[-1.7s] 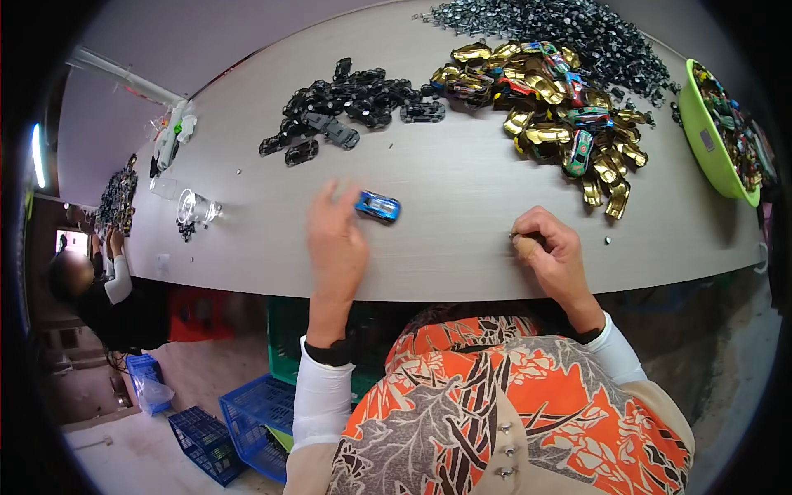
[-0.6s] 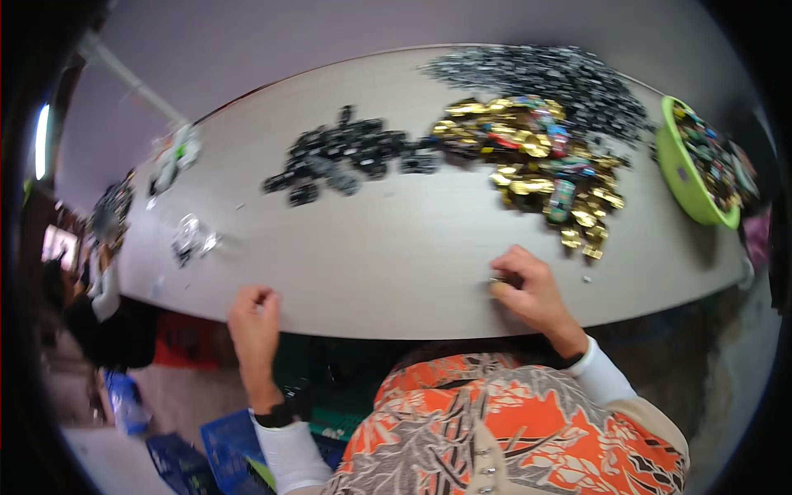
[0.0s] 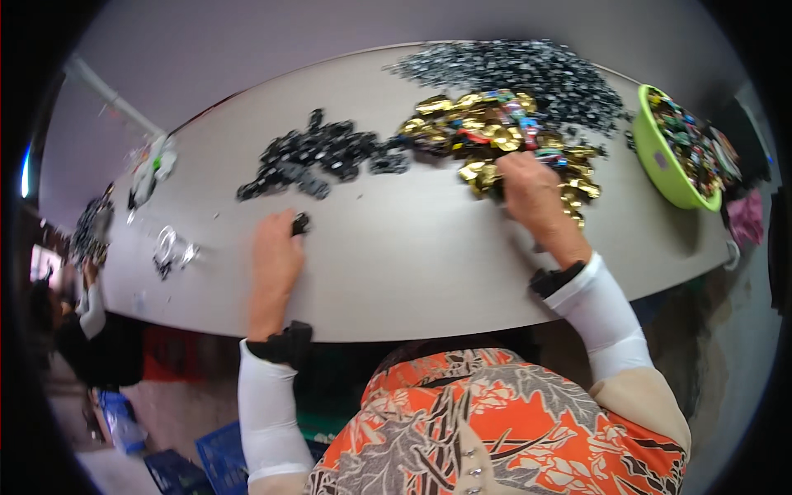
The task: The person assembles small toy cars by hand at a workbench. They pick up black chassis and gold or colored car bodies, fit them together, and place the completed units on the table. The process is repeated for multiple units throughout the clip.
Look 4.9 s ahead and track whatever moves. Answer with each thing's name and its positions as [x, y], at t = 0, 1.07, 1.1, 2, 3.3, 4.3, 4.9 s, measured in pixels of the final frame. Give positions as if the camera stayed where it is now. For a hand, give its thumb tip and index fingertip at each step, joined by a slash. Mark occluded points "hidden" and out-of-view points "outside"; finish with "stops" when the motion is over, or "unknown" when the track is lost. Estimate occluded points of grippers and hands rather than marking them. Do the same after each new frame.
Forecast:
black car chassis: [299, 224] [412, 279] [413, 278] [416, 284] [430, 298] [427, 316] [409, 293]
blue and gold car body: hidden [442, 263] [441, 264] [445, 278] [436, 293] [431, 311] [416, 290]
left hand: [295, 237]/[292, 215] [407, 276]/[401, 259] [404, 272]/[403, 257] [410, 291]/[412, 256] [427, 302]/[429, 273] [442, 323]/[441, 310] [415, 296]/[406, 270]
right hand: [512, 177]/[503, 172] [447, 265]/[443, 249] [447, 266]/[442, 253] [446, 286]/[445, 248] [441, 308]/[437, 286] [451, 314]/[447, 307] [450, 312]/[444, 308]

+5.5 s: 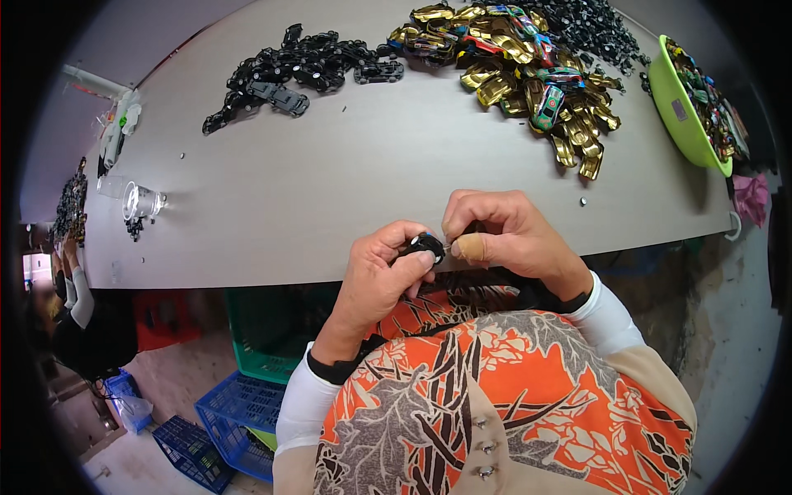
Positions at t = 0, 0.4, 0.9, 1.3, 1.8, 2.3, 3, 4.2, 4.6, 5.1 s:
black car chassis: [422, 249] [418, 266] [303, 324] hidden hidden hidden hidden hidden hidden hidden
blue and gold car body: [424, 240] [421, 259] [309, 319] hidden hidden hidden hidden hidden hidden hidden
black car chassis: [288, 101] [288, 101] [288, 101] [288, 101] [331, 142] [391, 191] [421, 210] [419, 224] [411, 221] [420, 225]
yellow and gold car body: hidden hidden hidden hidden hidden [445, 171] [438, 172] [439, 214] [449, 208] [430, 220]
green and gold car body: hidden hidden hidden hidden hidden [454, 149] hidden [434, 167] stops
small dark metal hand tool: [470, 229] [453, 252] hidden hidden hidden hidden hidden hidden hidden hidden
left hand: [428, 253]/[435, 245] [430, 272]/[430, 259] [316, 330]/[312, 323] [280, 169]/[275, 146] [325, 150]/[330, 136] [398, 187]/[393, 176] [448, 222]/[437, 200] [413, 221]/[417, 186] [406, 224]/[407, 185] [430, 245]/[423, 199]
right hand: [459, 250]/[457, 247] [444, 264]/[440, 255] [499, 133]/[490, 123] [467, 111]/[459, 103] [495, 109]/[487, 95] [472, 174]/[466, 158] [450, 181]/[454, 165] [444, 234]/[437, 196] [448, 228]/[449, 178] [444, 240]/[431, 206]

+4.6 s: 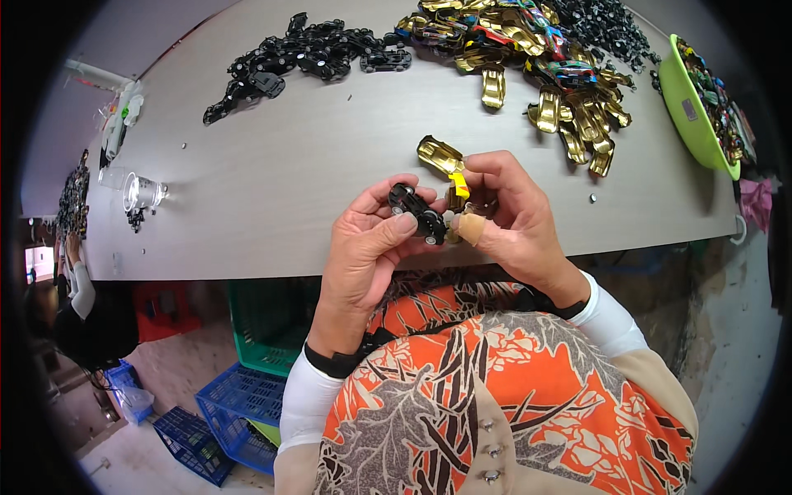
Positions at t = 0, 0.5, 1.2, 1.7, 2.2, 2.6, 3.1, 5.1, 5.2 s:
black car chassis: [417, 213] [427, 218] [438, 227] [433, 249] [438, 247] [413, 233] [424, 241] hidden hidden
yellow and gold car body: [457, 200] [437, 213] [448, 219] [442, 237] [444, 237] [422, 228] [430, 231] hidden hidden
green and gold car body: [439, 156] [439, 156] [439, 156] [439, 156] [439, 156] [439, 156] [439, 156] [457, 164] [462, 157]
black car chassis: hidden hidden hidden hidden hidden hidden hidden [369, 122] [389, 140]
black car chassis: hidden hidden hidden hidden hidden hidden hidden [337, 124] [353, 137]
small dark metal hand tool: hidden hidden [474, 217] [484, 234] [477, 236] [481, 225] [486, 230] hidden hidden
left hand: [412, 216]/[413, 176] [437, 238]/[430, 191] [435, 244]/[441, 198] [454, 264]/[456, 247] [450, 262]/[452, 241] [422, 225]/[419, 195] [431, 249]/[434, 230] [344, 140]/[333, 97] [354, 154]/[346, 109]
right hand: [456, 221]/[458, 170] [451, 234]/[439, 198] [455, 234]/[455, 210] [472, 250]/[466, 243] [469, 240]/[463, 232] [475, 236]/[467, 229] [479, 248]/[479, 240] [469, 161]/[487, 161] [476, 164]/[494, 165]

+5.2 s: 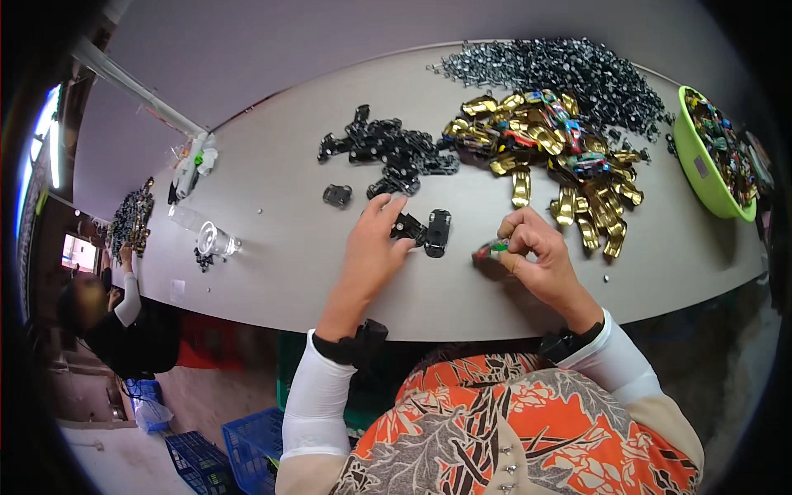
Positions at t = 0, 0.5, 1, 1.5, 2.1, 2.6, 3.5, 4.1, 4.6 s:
green and gold car body: [493, 251] [496, 252] [496, 252] [503, 259] [472, 292] [479, 285] [475, 296] [474, 298] [485, 301]
black car chassis: [437, 233] [462, 241] [449, 259] [452, 294] [463, 309] [468, 300] [464, 296] [467, 299] [480, 306]
black car chassis: [408, 228] [415, 235] [422, 243] [430, 252] stops
small dark metal hand tool: hidden [538, 269] [552, 245] hidden hidden hidden hidden hidden hidden
left hand: [409, 242]/[403, 204] [460, 256]/[446, 236] [445, 275]/[447, 237] [451, 302]/[450, 261] [456, 289]/[468, 289] [472, 317]/[470, 284] [470, 315]/[468, 275] [475, 309]/[479, 276] [481, 316]/[485, 282]
right hand: [504, 256]/[518, 257] [550, 268]/[538, 259] [545, 253]/[543, 243] [510, 265]/[514, 251] [486, 310]/[483, 286] [489, 302]/[487, 278] [489, 315]/[483, 283] [486, 317]/[479, 294] [495, 316]/[493, 296]

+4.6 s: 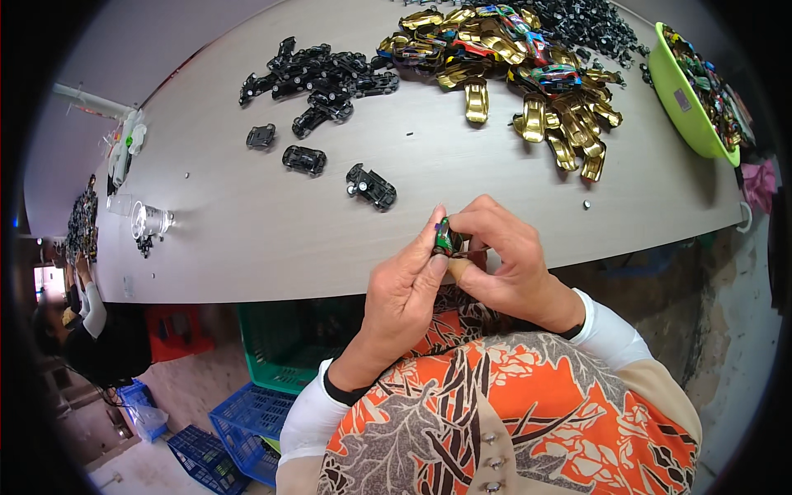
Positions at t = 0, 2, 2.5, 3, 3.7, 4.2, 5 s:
green and gold car body: [443, 238] [419, 249] [425, 256] [425, 282] [396, 278] hidden hidden
black car chassis: [438, 245] [418, 257] [421, 265] [420, 290] [392, 285] hidden hidden
gold car body: [476, 103] [476, 103] [476, 103] [476, 103] [476, 103] [476, 106] [458, 195]
small dark metal hand tool: hidden [462, 257] [472, 241] [456, 276] [448, 242] [471, 211] [503, 166]
left hand: [441, 257]/[442, 215] [413, 253]/[407, 229] [432, 273]/[429, 253] [438, 302]/[435, 283] [397, 292]/[397, 277] [312, 329]/[304, 319] [356, 199]/[352, 156]
right hand: [458, 255]/[453, 231] [453, 269]/[444, 261] [465, 257]/[463, 252] [449, 292]/[442, 284] [446, 255]/[427, 249] [487, 109]/[481, 99] [492, 174]/[490, 160]

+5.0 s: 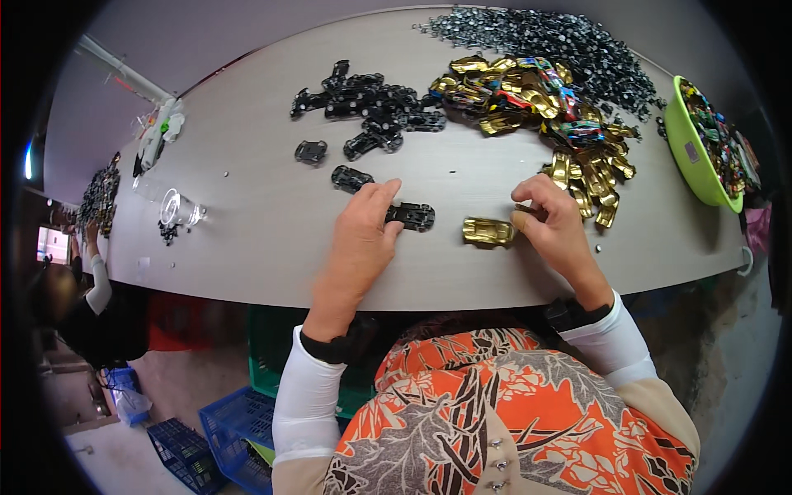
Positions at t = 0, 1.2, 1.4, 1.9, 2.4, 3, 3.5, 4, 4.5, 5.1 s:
black car chassis: [410, 217] hidden hidden hidden hidden [414, 284] [427, 239] [407, 238] [418, 234] [419, 247]
gold car body: [488, 231] [496, 217] [498, 215] [503, 213] stops
small dark metal hand tool: [530, 209] hidden hidden hidden [562, 242] [491, 265] [469, 239] [481, 237] [461, 244] [466, 247]
left hand: [396, 224]/[398, 184] [375, 334]/[382, 328] [420, 335]/[407, 335] [439, 337]/[438, 320] [455, 295]/[465, 272] [411, 281]/[401, 258] [418, 236]/[408, 219] [385, 226]/[406, 208] [392, 225]/[413, 207] [398, 240]/[413, 218]
right hand: [519, 215]/[519, 202] [489, 237]/[493, 214] [493, 233]/[497, 210] [507, 220]/[512, 186] [543, 236]/[548, 220] [475, 277]/[474, 261] [456, 255]/[453, 238] [467, 246]/[464, 238] [448, 253]/[448, 228] [459, 251]/[450, 230]

